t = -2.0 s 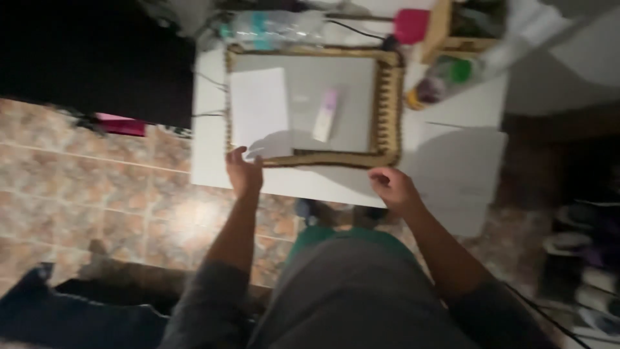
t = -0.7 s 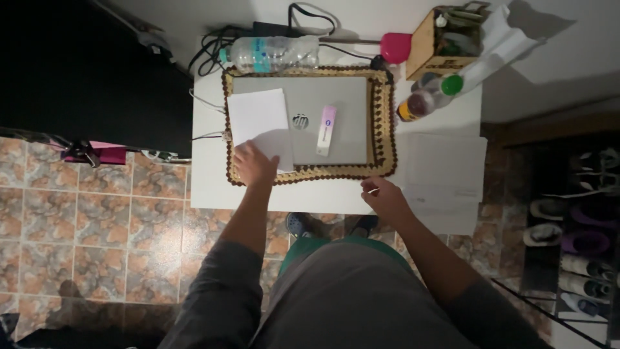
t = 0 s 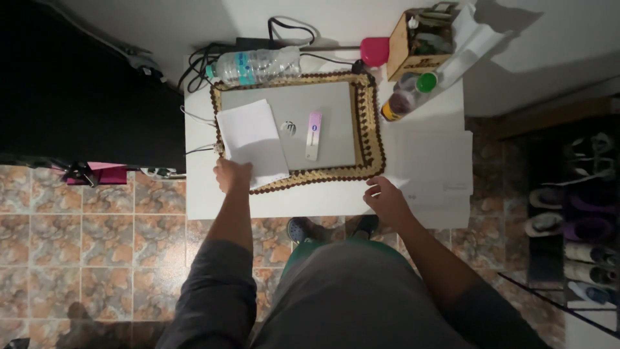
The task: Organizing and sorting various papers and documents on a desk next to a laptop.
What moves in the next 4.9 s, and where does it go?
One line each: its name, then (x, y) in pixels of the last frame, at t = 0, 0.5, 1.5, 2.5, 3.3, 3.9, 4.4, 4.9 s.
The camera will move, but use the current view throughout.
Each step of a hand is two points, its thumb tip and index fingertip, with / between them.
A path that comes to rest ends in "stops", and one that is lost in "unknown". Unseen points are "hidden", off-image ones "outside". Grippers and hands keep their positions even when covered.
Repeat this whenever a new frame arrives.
large folded white sheet: (252, 143) (255, 136) (381, 173) (399, 167) (450, 150) (457, 166) (453, 151) (446, 150)
left hand: (251, 165)/(225, 163) (243, 160)/(239, 161) (354, 186)/(356, 179) (398, 169)/(392, 165) (437, 150)/(440, 151) (424, 166)/(415, 160) (426, 162)/(429, 138) (425, 164)/(427, 140)
right hand: (365, 197)/(370, 185) (355, 186)/(357, 177) (411, 188)/(397, 171) (436, 194)/(425, 187) (511, 165)/(516, 155) (500, 181)/(497, 171) (498, 162)/(492, 151) (492, 162)/(495, 154)

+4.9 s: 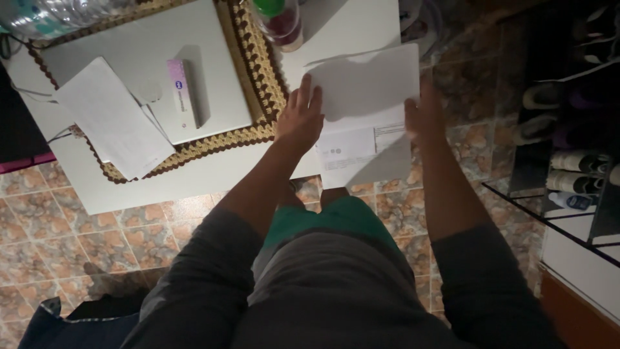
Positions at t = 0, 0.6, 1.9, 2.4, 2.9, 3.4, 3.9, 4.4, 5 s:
large folded white sheet: (114, 118) (114, 118) (130, 124) (128, 129) (95, 122) (252, 180) (278, 146) (279, 159) (296, 135)
left hand: (322, 120)/(318, 88) (319, 120)/(313, 85) (137, 167)/(116, 169) (111, 174)/(113, 175) (75, 186)/(75, 176) (197, 196)/(219, 183) (186, 165)/(217, 160) (232, 174)/(233, 166) (238, 152)/(236, 147)
right hand: (410, 101)/(415, 87) (374, 121)/(369, 103) (218, 178)/(218, 170) (229, 177)/(229, 166) (239, 171)/(240, 162) (262, 163)/(244, 139) (313, 157)/(315, 146) (308, 166)/(306, 155) (335, 139)/(343, 142)

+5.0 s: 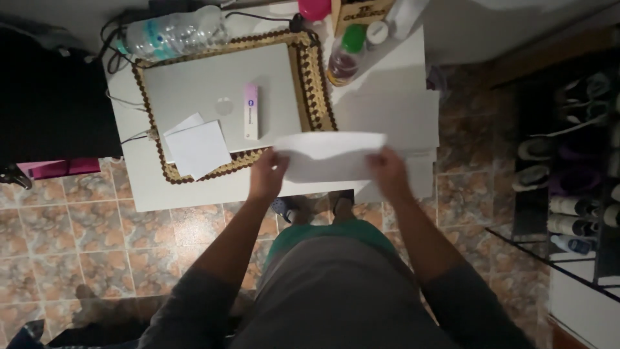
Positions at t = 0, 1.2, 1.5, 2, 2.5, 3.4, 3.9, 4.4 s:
large folded white sheet: (329, 157) (395, 122) (396, 119) (385, 116) (386, 119) (386, 119) (386, 119) (387, 111)
left hand: (287, 161)/(285, 157) (366, 133)/(364, 110) (368, 132)/(364, 106) (355, 130)/(356, 110) (329, 149)/(329, 129) (248, 180)/(247, 173) (380, 160)/(384, 138) (391, 138)/(396, 130)
right hand: (369, 158)/(375, 162) (439, 120)/(432, 110) (441, 116)/(438, 101) (412, 126)/(412, 116) (411, 139)/(413, 127) (317, 184)/(319, 179) (415, 172)/(417, 169) (423, 165)/(422, 163)

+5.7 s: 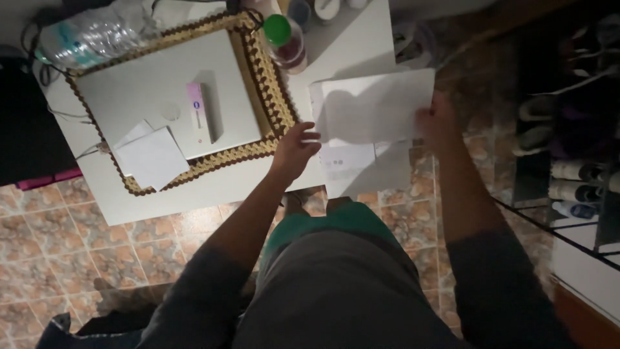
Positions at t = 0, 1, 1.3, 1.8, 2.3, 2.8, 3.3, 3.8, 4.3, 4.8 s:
small folded white paper: (153, 158) (153, 158) (153, 158) (153, 158) (153, 158) (162, 162) (160, 158) (131, 156) (178, 173) (217, 151)
left hand: (319, 143)/(313, 124) (322, 144)/(317, 112) (324, 148)/(323, 121) (323, 147)/(322, 116) (184, 202)/(173, 192) (172, 189)/(140, 166) (171, 183)/(144, 167) (91, 189)/(99, 189) (133, 194)/(140, 194) (156, 179)/(167, 175)
right hand: (422, 111)/(418, 93) (410, 105)/(414, 86) (406, 108)/(412, 89) (377, 122)/(374, 110) (276, 192)/(272, 183) (247, 197)/(248, 190) (251, 197)/(253, 189) (251, 195)/(253, 185) (219, 188)/(224, 156) (266, 170)/(267, 163)

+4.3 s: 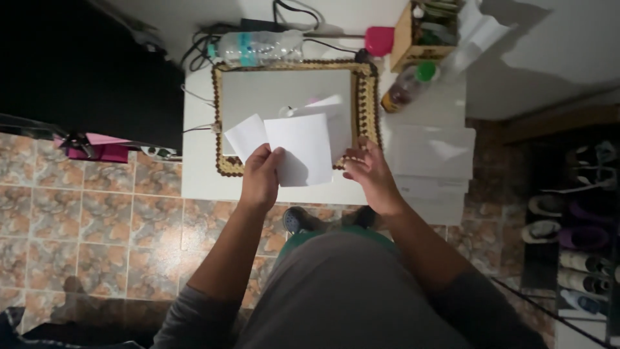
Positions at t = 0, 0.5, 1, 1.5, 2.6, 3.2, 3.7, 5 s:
small folded white paper: (300, 149) (334, 142) (353, 146) (360, 161) (430, 141) (428, 141) (425, 138) (418, 135)
left hand: (278, 149)/(283, 151) (297, 144)/(301, 145) (360, 157)/(355, 144) (344, 167)/(336, 152) (405, 161)/(412, 142) (416, 170)/(418, 141) (408, 160)/(415, 141) (254, 154)/(243, 162)
right hand: (350, 164)/(357, 141) (386, 162)/(384, 158) (372, 179)/(370, 168) (382, 174)/(377, 162) (449, 148)/(457, 133) (442, 147)/(452, 136) (441, 148)/(454, 126) (359, 189)/(361, 181)

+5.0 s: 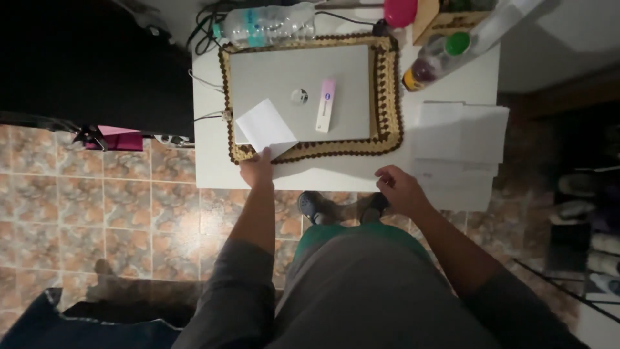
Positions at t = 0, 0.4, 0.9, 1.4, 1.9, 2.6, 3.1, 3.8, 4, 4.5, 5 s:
small folded white paper: (265, 129) (263, 135) (423, 148) (481, 141) (458, 134) (453, 124) (458, 117) hidden hidden hidden hidden
stack of white documents: (453, 184) (453, 184) (453, 184) (453, 184) (453, 184) (453, 184) (459, 160) (562, 99) (606, 77) (518, 132) (458, 178)
left hand: (266, 150)/(256, 158) (269, 151)/(266, 155) (403, 191)/(404, 175) (410, 163)/(402, 155) (450, 130)/(443, 137) (430, 122)/(418, 115) (446, 120)/(424, 113) (502, 112)/(492, 102) (548, 104)/(533, 91) (401, 139)/(415, 127) (385, 130)/(418, 149)
right hand: (378, 185)/(379, 176) (381, 190)/(382, 183) (428, 163)/(422, 154) (493, 149)/(492, 143) (473, 158)/(471, 146) (467, 140)/(471, 134) (470, 137)/(474, 132) (478, 186)/(459, 164) (515, 150)/(489, 138) (535, 179)/(541, 154) (502, 184)/(495, 165)

